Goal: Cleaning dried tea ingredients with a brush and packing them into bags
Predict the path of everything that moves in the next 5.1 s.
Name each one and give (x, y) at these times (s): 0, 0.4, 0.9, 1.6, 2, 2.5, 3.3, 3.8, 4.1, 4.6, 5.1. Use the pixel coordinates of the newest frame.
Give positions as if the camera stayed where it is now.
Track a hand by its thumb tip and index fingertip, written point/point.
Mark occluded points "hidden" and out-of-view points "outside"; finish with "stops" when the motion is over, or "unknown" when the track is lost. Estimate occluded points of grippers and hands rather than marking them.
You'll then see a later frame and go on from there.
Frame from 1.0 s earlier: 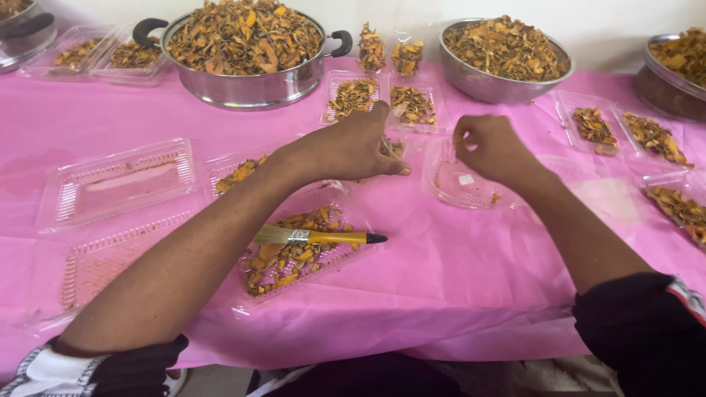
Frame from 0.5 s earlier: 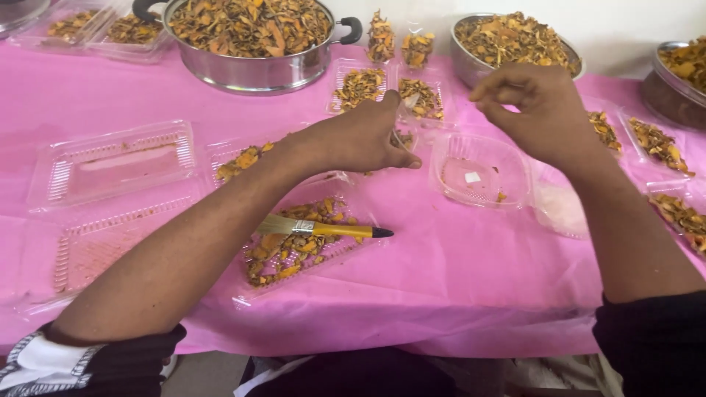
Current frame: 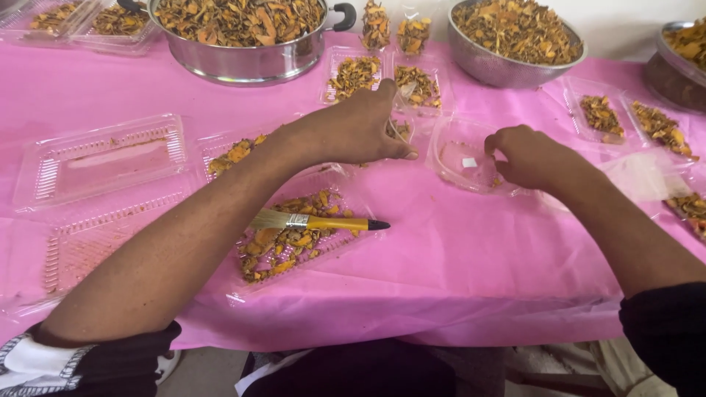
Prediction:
small clear plastic bag of dried tea: (399, 129) (402, 131) (402, 131) (406, 130) (405, 134) (405, 136) (400, 134) (408, 135) (404, 134) (405, 135) (411, 138)
small orange dried tea piece: (496, 182) (496, 182) (496, 182) (496, 182) hidden hidden hidden (420, 108) hidden hidden hidden
left hand: (412, 156)/(394, 111) (413, 159)/(394, 115) (415, 160)/(396, 115) (423, 162)/(402, 119) (422, 162)/(399, 123) (422, 166)/(400, 126) (420, 166)/(403, 110) (425, 166)/(407, 121) (422, 168)/(401, 109) (420, 171)/(402, 113) (425, 176)/(409, 114)
right hand: (504, 163)/(489, 156) (510, 161)/(503, 165) (499, 150)/(499, 149) (496, 166)/(497, 150) (507, 186)/(503, 182) (505, 182)/(506, 182) (503, 169)/(504, 177) (433, 116)/(420, 103) (479, 153)/(462, 148) (466, 188)/(441, 180) (458, 183)/(442, 187)

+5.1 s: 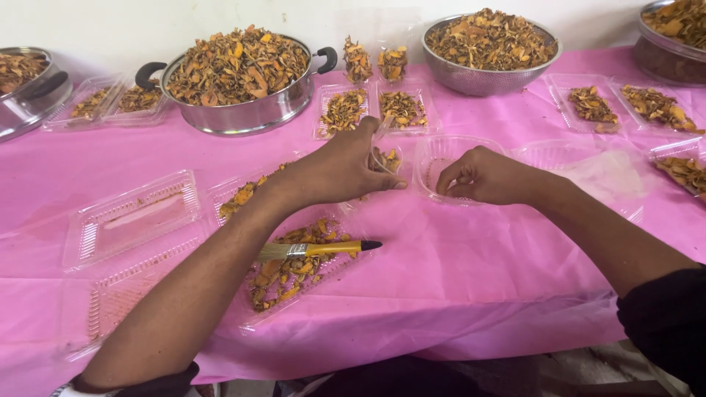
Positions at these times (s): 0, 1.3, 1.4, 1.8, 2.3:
small clear plastic bag of dried tea: (386, 160) (431, 215) (427, 234) (396, 243) (426, 269)
left hand: (402, 193)/(383, 138) (423, 153)/(402, 183) (424, 183)/(409, 212) (403, 171)/(393, 195) (429, 225)/(407, 210)
right hand: (447, 193)/(433, 199) (481, 193)/(475, 156) (479, 228)/(466, 186) (425, 252)/(396, 233) (445, 209)/(447, 197)

